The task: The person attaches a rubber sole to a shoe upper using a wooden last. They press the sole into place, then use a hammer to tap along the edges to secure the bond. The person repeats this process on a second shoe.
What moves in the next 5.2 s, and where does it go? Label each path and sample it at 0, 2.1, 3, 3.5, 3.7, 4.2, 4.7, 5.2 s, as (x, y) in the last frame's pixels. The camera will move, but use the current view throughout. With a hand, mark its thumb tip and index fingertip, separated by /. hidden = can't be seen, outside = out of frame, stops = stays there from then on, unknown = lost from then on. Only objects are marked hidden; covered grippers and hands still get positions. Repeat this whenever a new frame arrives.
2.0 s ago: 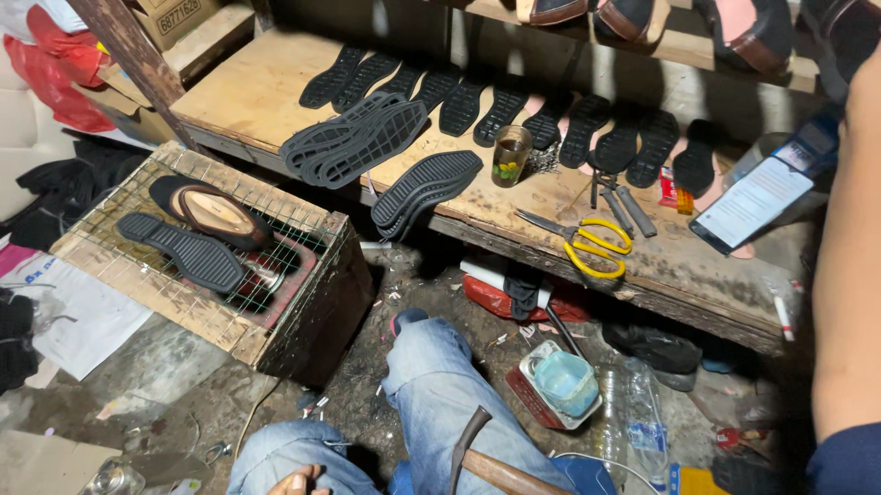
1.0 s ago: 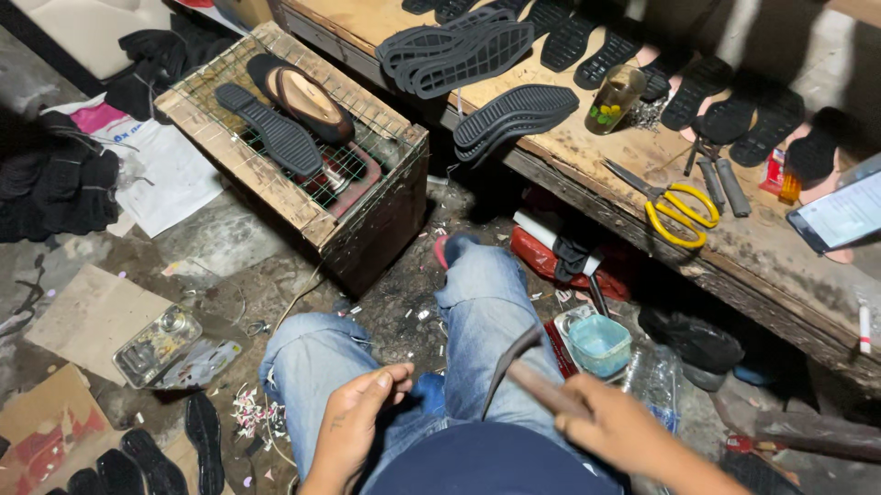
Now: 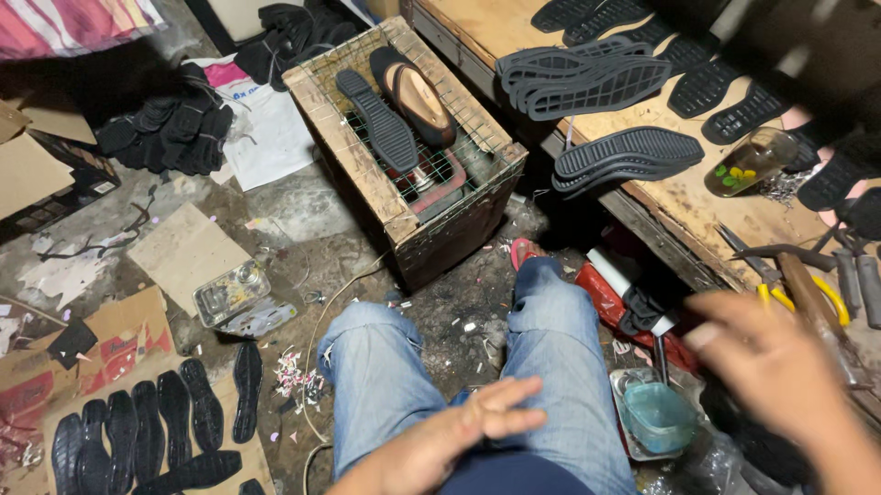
black strap shoe on wooden last: (414, 96) (414, 96) (414, 96) (414, 96) (414, 96) (430, 69) (483, 370) (465, 385)
black strap shoe on wooden last: hidden hidden (541, 322) (406, 271) (371, 306) (369, 312) (332, 320) (421, 284)
right hand: (687, 345)/(693, 316) outside (630, 365)/(582, 334) (470, 237)/(468, 224) (420, 131)/(442, 106) (436, 64)/(428, 73) (498, 323)/(461, 339) (500, 289)/(486, 287)

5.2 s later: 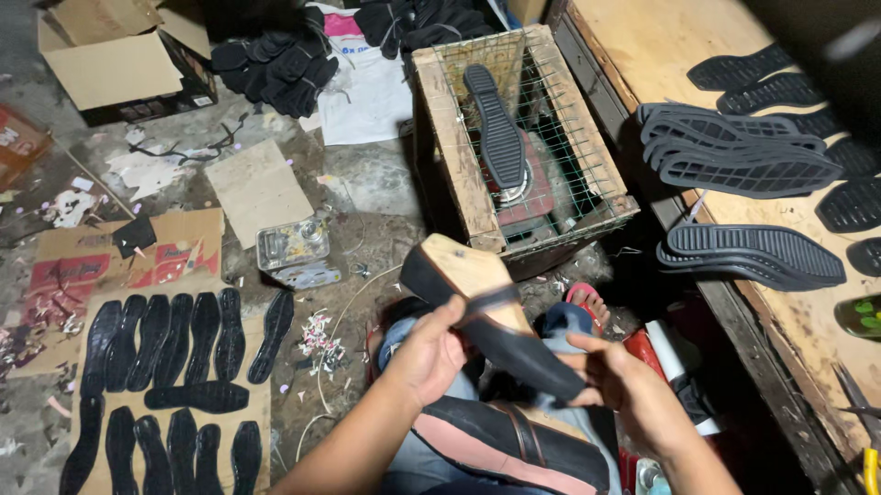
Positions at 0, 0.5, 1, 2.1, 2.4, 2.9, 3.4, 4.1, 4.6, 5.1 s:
black strap shoe on wooden last: (509, 447) (507, 428) (490, 365) (448, 344) (455, 355) (470, 376) (487, 400) (473, 382) stops
black strap shoe on wooden last: (489, 316) (569, 280) (550, 94) (538, 111) stops
black ribbed rubber sole: (496, 128) (496, 128) (496, 128) (496, 128) (496, 128) (496, 128) (496, 128) (495, 127) (632, 221) (675, 401)
black ribbed rubber sole: (741, 67) (741, 67) (741, 67) (741, 67) (740, 61) (771, 17) (555, 257) (432, 237) (470, 153) (493, 127)
left hand: (455, 300)/(478, 289) (435, 423)/(444, 383) (458, 350)/(454, 325) (460, 339)/(456, 320) (465, 319)/(457, 304) (468, 319)/(460, 305) (462, 360)/(447, 334) (432, 220)/(419, 193) (481, 151)/(462, 117) (517, 116)/(501, 89)
right hand: (582, 363)/(560, 348) (610, 318)/(572, 303) (530, 132)/(566, 88) (611, 64)/(635, 52) (653, 72)/(675, 51) outside (655, 166)/(646, 158) (487, 177)/(501, 137) (701, 179)/(684, 179) (779, 381)/(771, 379)

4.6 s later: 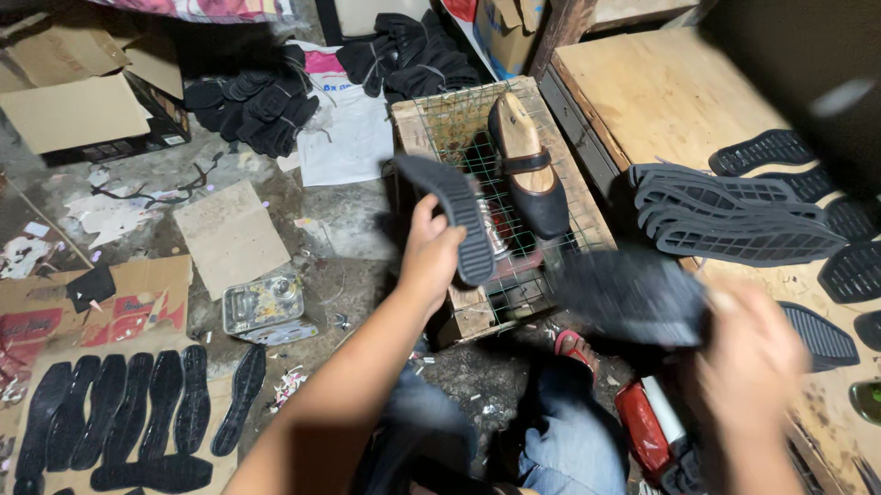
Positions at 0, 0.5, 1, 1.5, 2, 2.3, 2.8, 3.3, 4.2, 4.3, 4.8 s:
black strap shoe on wooden last: (447, 480) (447, 480) (447, 480) outside outside outside outside outside outside outside outside
black ribbed rubber sole: (633, 297) (686, 494) outside (650, 460) outside outside (597, 469) outside outside outside outside
black ribbed rubber sole: (454, 213) (480, 185) (478, 193) stops
left hand: (466, 224)/(445, 183) (505, 185)/(487, 152) (502, 420)/(505, 368) outside outside/(336, 461) outside/(342, 474) outside/(329, 443) outside/(355, 454) outside outside outside
right hand: (722, 283)/(700, 277) (809, 494)/(797, 487) (795, 479)/(772, 465) (736, 475)/(727, 446) outside/(721, 479) outside/(671, 492) outside outside outside outside outside

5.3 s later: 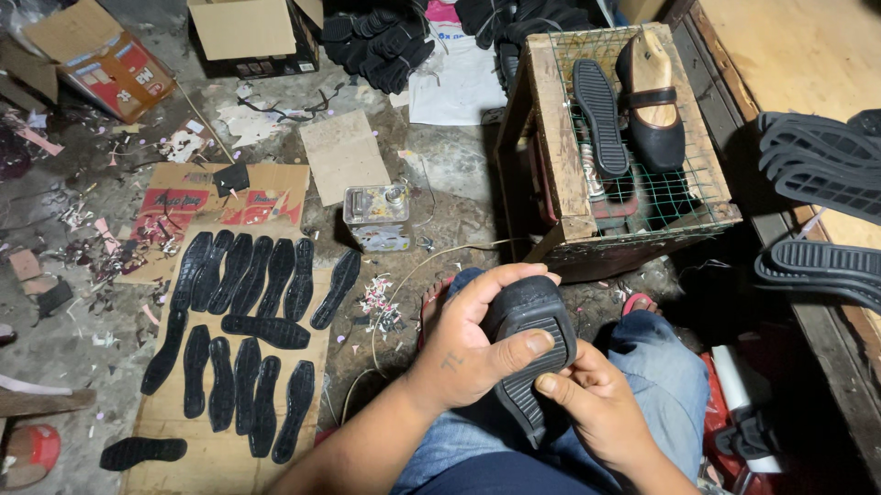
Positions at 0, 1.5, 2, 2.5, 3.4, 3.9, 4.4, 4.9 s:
black strap shoe on wooden last: (526, 323) (463, 304) (457, 299) (478, 313) (652, 433) (657, 430) (657, 426) (615, 415)
black ribbed rubber sole: (533, 368) (454, 301) (463, 281) (481, 300) (662, 468) (664, 458) (663, 451) (632, 437)
left hand: (542, 343)/(542, 273) (387, 234)/(406, 226) (386, 222)/(394, 217) (416, 259)/(405, 247) (575, 480)/(608, 408) (612, 476)/(616, 404) (607, 472)/(615, 409) (712, 363)/(718, 388)
right hand: (545, 379)/(539, 356) (519, 386)/(515, 333) (528, 342)/(532, 294) (556, 366)/(567, 306) (736, 484)/(744, 452) (730, 467)/(739, 442) (730, 459)/(738, 433) (709, 434)/(713, 402)

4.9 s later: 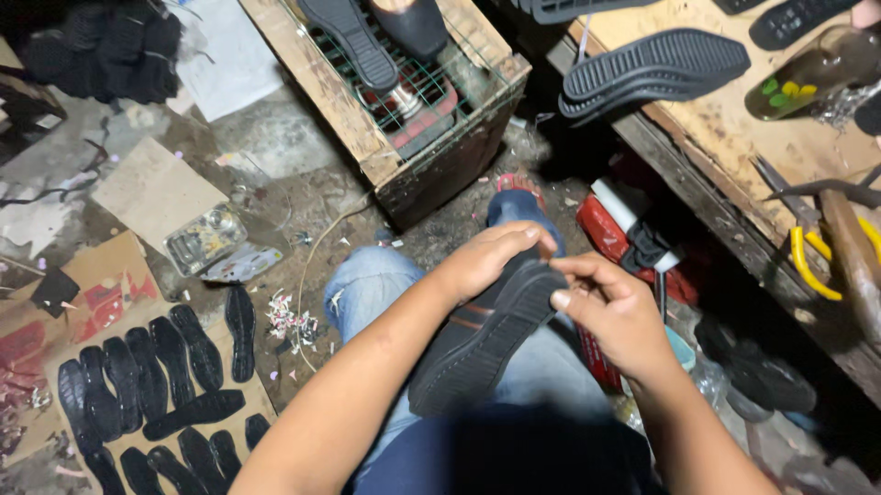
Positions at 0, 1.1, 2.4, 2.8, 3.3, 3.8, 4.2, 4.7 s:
black strap shoe on wooden last: (479, 327) (419, 366) (409, 337) (415, 342) (411, 344) (422, 340) stops
black ribbed rubber sole: (501, 338) (431, 392) (420, 370) (425, 372) (420, 371) (427, 365) (417, 366) (412, 360)
left hand: (536, 230)/(555, 247) (426, 282)/(449, 292) (424, 384)/(402, 316) (421, 387)/(398, 320) (414, 384)/(400, 331) (412, 381)/(403, 336) (392, 371)/(382, 335) (395, 379)/(383, 330)
right hand: (555, 299)/(550, 267) (472, 378)/(485, 337) (441, 376)/(439, 344) (434, 378)/(438, 350) (430, 384)/(442, 350) (431, 380)/(453, 362) (443, 375)/(452, 343) (431, 370)/(435, 343)

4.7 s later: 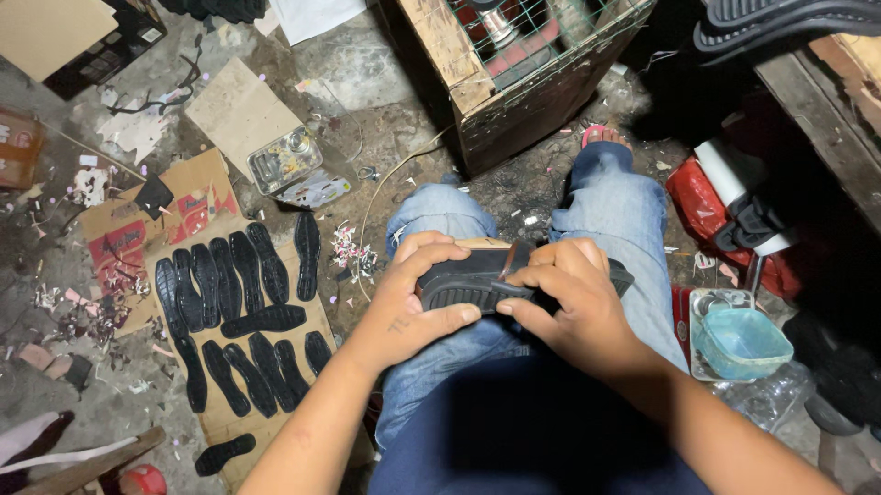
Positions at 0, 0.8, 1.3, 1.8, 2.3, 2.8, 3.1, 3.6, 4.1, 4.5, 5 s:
black strap shoe on wooden last: (498, 272) (490, 276) (488, 270) (494, 269) (502, 267) (507, 267) (508, 268) (539, 268) (561, 260) (537, 259) (526, 258)
black ribbed rubber sole: (489, 296) (489, 297) (484, 292) (490, 289) (499, 290) (512, 290) (516, 290) (542, 288) (561, 280) (541, 281) (533, 279)
left hand: (469, 313)/(462, 261) (467, 306)/(458, 265) (466, 296)/(457, 263) (467, 292)/(462, 259) (480, 293)/(481, 253) (497, 287)/(484, 244) (507, 284)/(490, 245) (493, 283)/(482, 247) (520, 274)/(507, 235) (524, 281)/(514, 232) (529, 277)/(510, 234)
right hand: (507, 309)/(517, 282) (492, 298)/(509, 281) (497, 295)/(509, 276) (511, 295)/(529, 268) (515, 287)/(534, 274) (529, 288)/(541, 268) (527, 287)/(542, 267) (586, 299)/(607, 258) (599, 288)/(618, 250) (559, 280)/(564, 251) (550, 275)/(561, 255)

